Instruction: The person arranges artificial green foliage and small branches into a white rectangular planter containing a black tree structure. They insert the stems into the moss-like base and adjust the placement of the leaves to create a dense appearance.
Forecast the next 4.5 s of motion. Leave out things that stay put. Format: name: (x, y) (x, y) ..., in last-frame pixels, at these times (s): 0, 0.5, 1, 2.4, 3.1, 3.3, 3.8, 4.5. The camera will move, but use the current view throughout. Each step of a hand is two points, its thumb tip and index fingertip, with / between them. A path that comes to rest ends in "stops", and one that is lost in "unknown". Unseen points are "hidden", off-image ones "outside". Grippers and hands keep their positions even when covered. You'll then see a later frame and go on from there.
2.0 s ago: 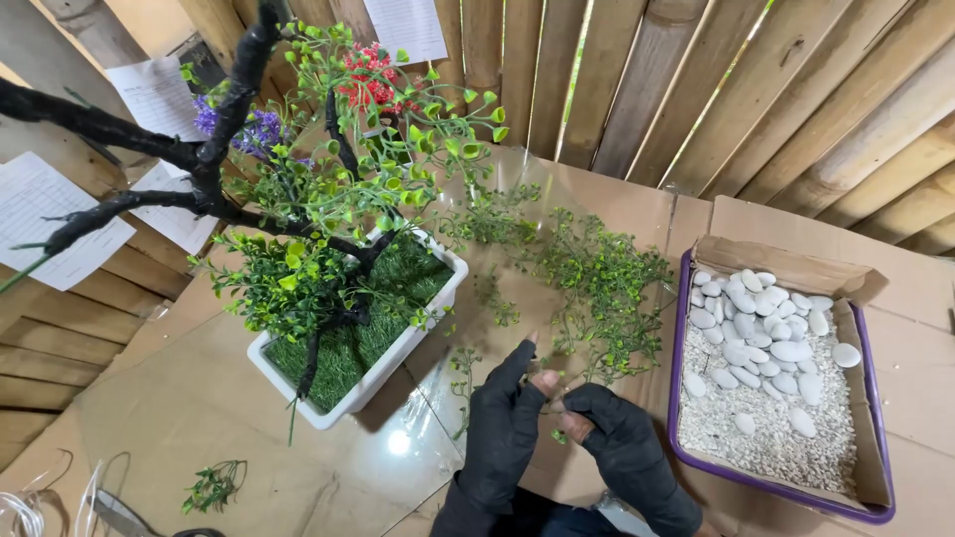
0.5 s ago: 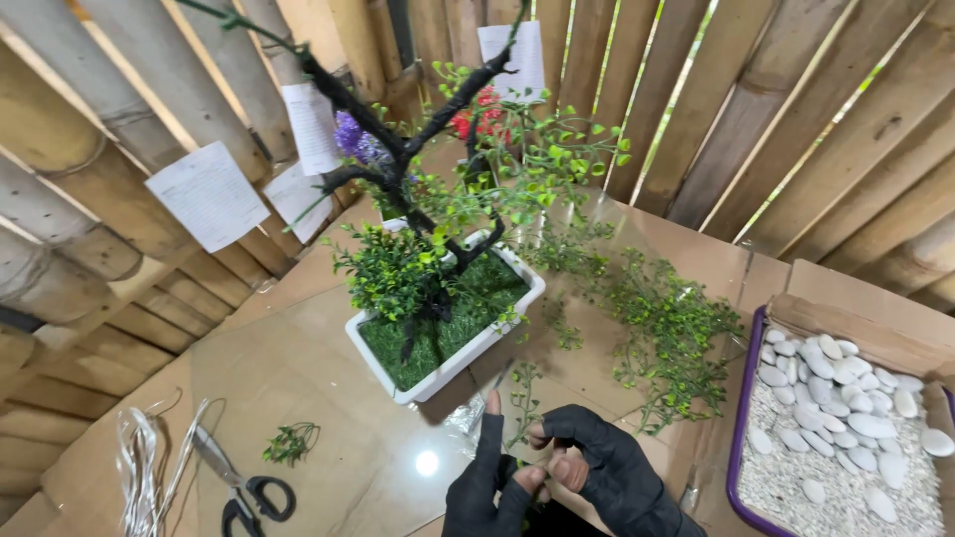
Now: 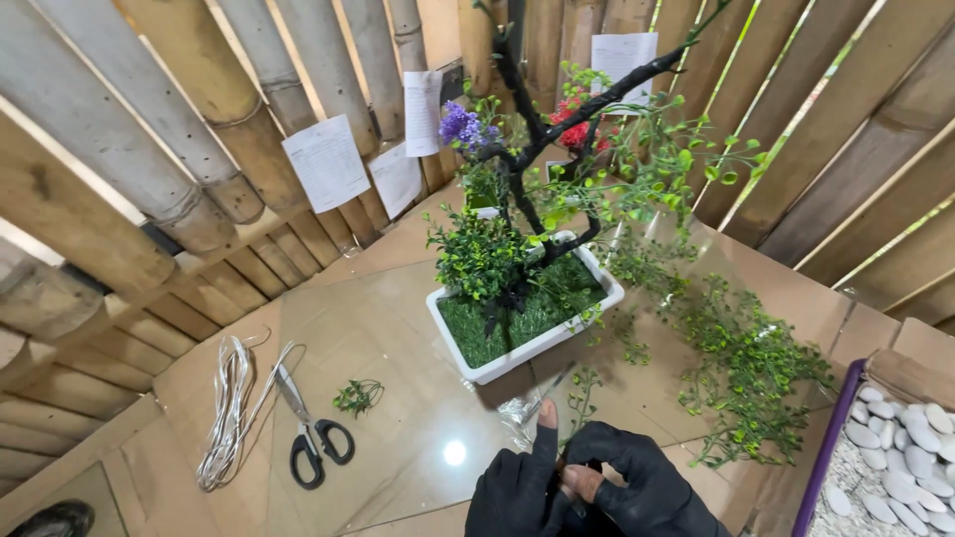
long green leafy sprig: (574, 463) (553, 451) (559, 456) (551, 438) (508, 404) (497, 406) (479, 438) (496, 426)
left hand: (568, 470)/(547, 413) (552, 465)/(548, 446) (545, 464)/(546, 451) (515, 478)/(506, 457) (456, 465)/(443, 416) (446, 467)/(432, 415) (512, 436)/(498, 407) (533, 404)/(529, 400)
right hand: (573, 465)/(562, 467) (573, 440)/(573, 441) (569, 455)/(566, 442) (585, 421)/(583, 405) (572, 362)/(566, 346) (571, 359)/(561, 348) (548, 389)/(535, 394) (554, 394)/(553, 427)

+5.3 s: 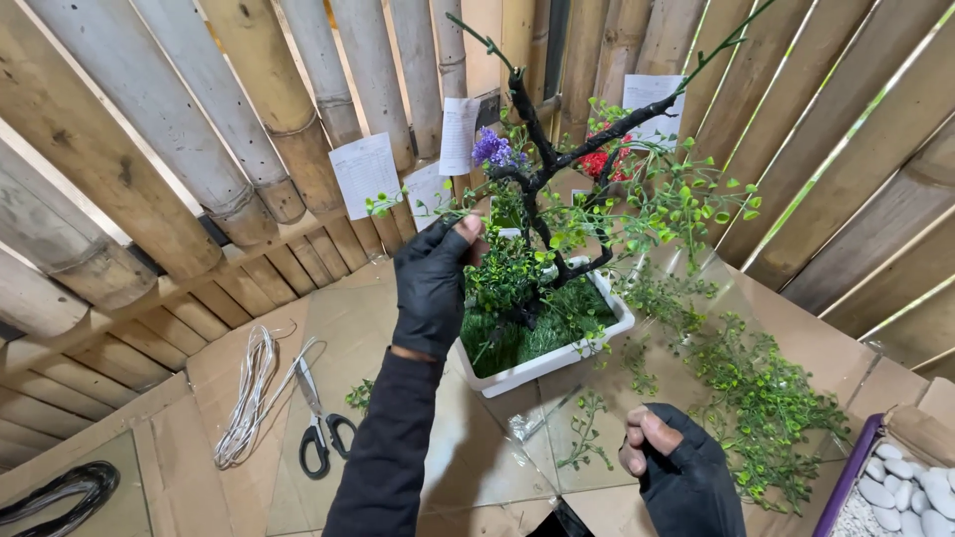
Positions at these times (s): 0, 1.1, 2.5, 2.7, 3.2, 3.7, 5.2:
long green leafy sprig: (418, 206) (450, 208) (444, 201) (443, 187) (449, 197) (443, 198) (449, 220)
left hand: (474, 222)/(481, 218) (502, 212)/(508, 203) (516, 207)/(515, 219) (516, 206)/(518, 224) (516, 208)/(521, 226) (520, 208)/(520, 225) (575, 470)/(563, 452)
right hand: (655, 421)/(635, 422) (669, 425)/(648, 423) (526, 276)/(528, 264) (525, 271)/(532, 264) (526, 268)/(528, 262) (516, 264)/(528, 259) (609, 466)/(616, 448)

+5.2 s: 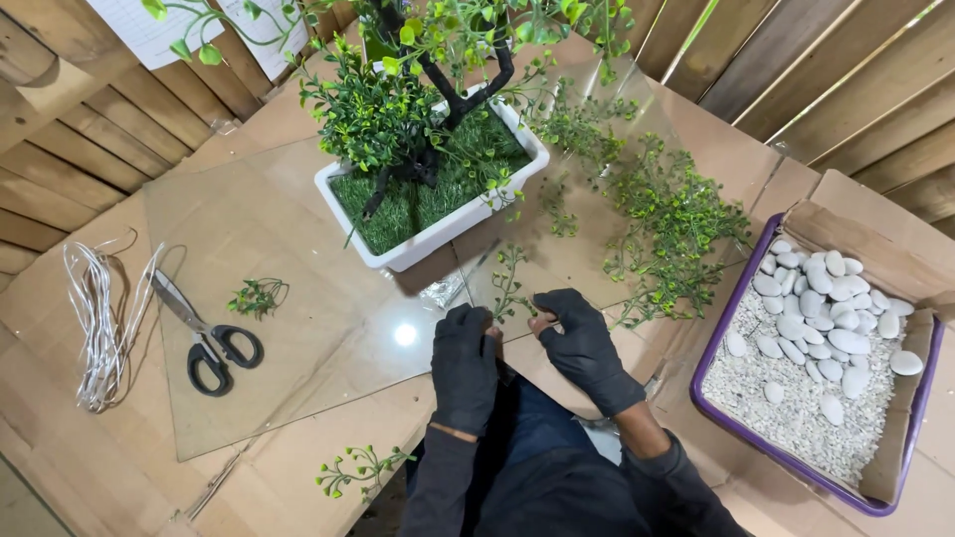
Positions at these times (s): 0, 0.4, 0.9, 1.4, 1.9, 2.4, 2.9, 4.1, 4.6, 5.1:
thin green leafy sprig: (509, 282) (509, 282) (546, 298) (549, 302) (547, 299) (533, 314) (515, 317) (390, 367) (414, 332) (420, 345)
left hand: (497, 325)/(485, 310) (494, 319)/(483, 302) (497, 332)/(499, 323) (501, 344)/(497, 326) (499, 349)/(500, 340) (501, 355)/(492, 325) (491, 362)/(477, 325) (459, 375)/(430, 343) (456, 370)/(441, 346) (467, 361)/(471, 341)
right hand: (531, 315)/(536, 296) (526, 319)/(535, 300) (526, 321)/(555, 342) (521, 332)/(520, 330) (530, 333)/(525, 326) (515, 350)/(516, 332) (495, 355)/(505, 352) (470, 385)/(471, 363) (473, 374)/(470, 366) (486, 356)/(488, 349)

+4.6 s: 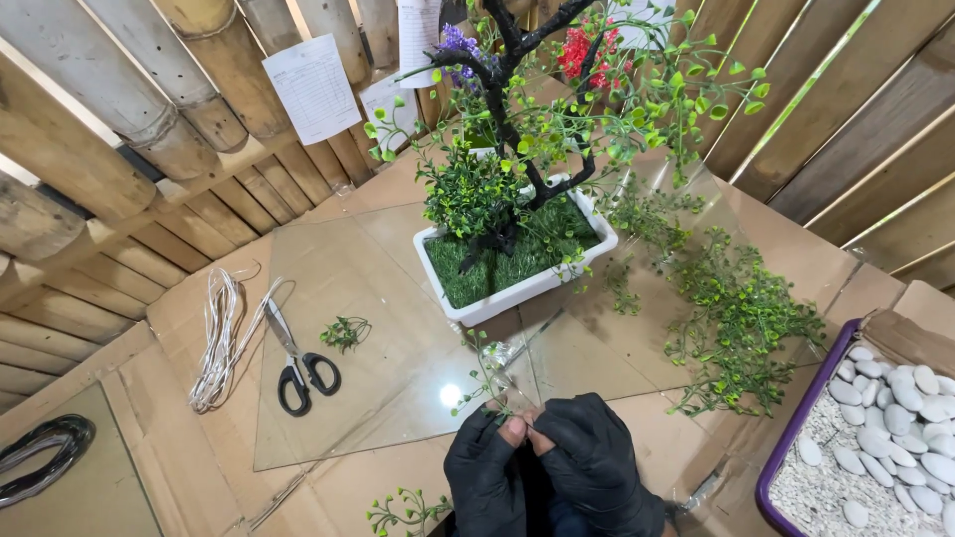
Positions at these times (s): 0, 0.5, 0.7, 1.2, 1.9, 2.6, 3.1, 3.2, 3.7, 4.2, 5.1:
thin green leafy sprig: (486, 379) (488, 393) (492, 390) (481, 399) (397, 322) (420, 220) (427, 215) (428, 215) (429, 209) (432, 210) (423, 213)
left hand: (516, 423)/(503, 399) (528, 415)/(532, 398) (535, 416)/(537, 405) (528, 418)/(529, 416) (442, 327)/(443, 327) (458, 232)/(448, 231) (457, 232)/(447, 230) (462, 229)/(451, 227) (468, 234)/(459, 229) (477, 233)/(467, 228) (474, 235)/(468, 232)
right hand: (535, 425)/(533, 418) (545, 414)/(548, 407) (547, 417)/(548, 411) (541, 421)/(541, 412) (534, 365)/(534, 343) (510, 244)/(483, 212) (497, 249)/(472, 210) (496, 248)/(472, 208) (496, 251)/(473, 214) (497, 251)/(473, 212) (476, 236)/(474, 228)

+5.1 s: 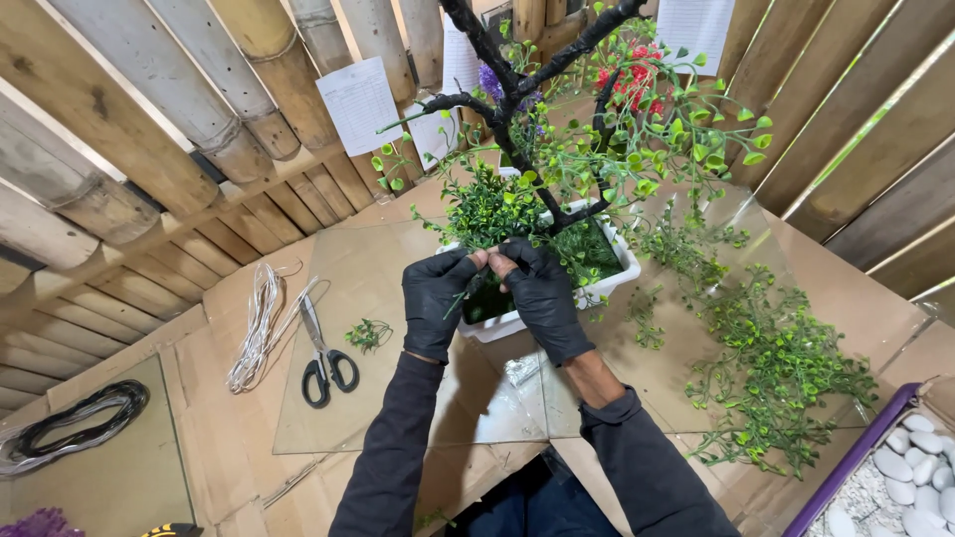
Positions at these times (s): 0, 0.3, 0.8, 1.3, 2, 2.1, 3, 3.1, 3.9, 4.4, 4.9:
thin green leafy sprig: (439, 230) (450, 229) (433, 236) (425, 236) (419, 237) (419, 240) (420, 242) (419, 241) (418, 282) stops
left hand: (487, 255)/(482, 251) (486, 257)/(480, 256) (496, 254)/(488, 256) (476, 252)/(467, 255) (470, 246)/(466, 253) (469, 245)/(466, 252) (478, 248)/(468, 257) (478, 251)/(468, 258) (456, 347)/(473, 349) (453, 408)/(466, 410) (456, 423)/(461, 414)
right hand: (489, 256)/(490, 248) (490, 253)/(489, 252) (491, 251)/(487, 253) (492, 252)/(490, 253) (489, 258)/(493, 251) (486, 260)/(491, 256) (486, 255)/(484, 247) (484, 253)/(484, 246) (584, 372)/(584, 363) (621, 357)/(645, 332) (642, 349)/(647, 341)

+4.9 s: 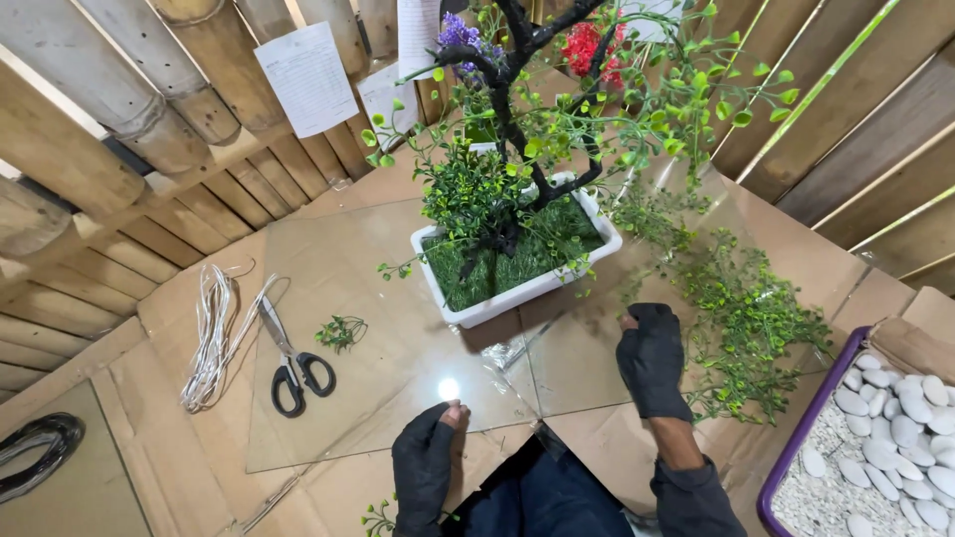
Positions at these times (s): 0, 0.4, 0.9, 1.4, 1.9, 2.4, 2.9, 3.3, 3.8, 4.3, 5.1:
small green leafy sprig: (633, 291) (618, 357) (568, 428) (554, 414) (532, 393) (529, 389) (512, 368) (532, 379) (562, 284) (523, 252) (504, 240)
left hand: (453, 413)/(457, 403) (476, 420)/(470, 393) (539, 430)/(540, 398) (524, 430)/(529, 425) (526, 425)/(528, 437) (524, 424)/(527, 407) (521, 404)/(523, 412) (503, 394)/(501, 368) (472, 355)/(461, 325) (486, 291)/(460, 264) (488, 278)/(470, 262)
right hand: (627, 319)/(631, 310) (656, 370)/(646, 357) (609, 426)/(586, 428) (636, 384)/(600, 372) (544, 431)/(544, 413) (546, 429)/(544, 416) (543, 396)/(541, 385) (533, 387)/(530, 362) (516, 299)/(517, 285) (499, 260)/(500, 250) (495, 263)/(496, 250)

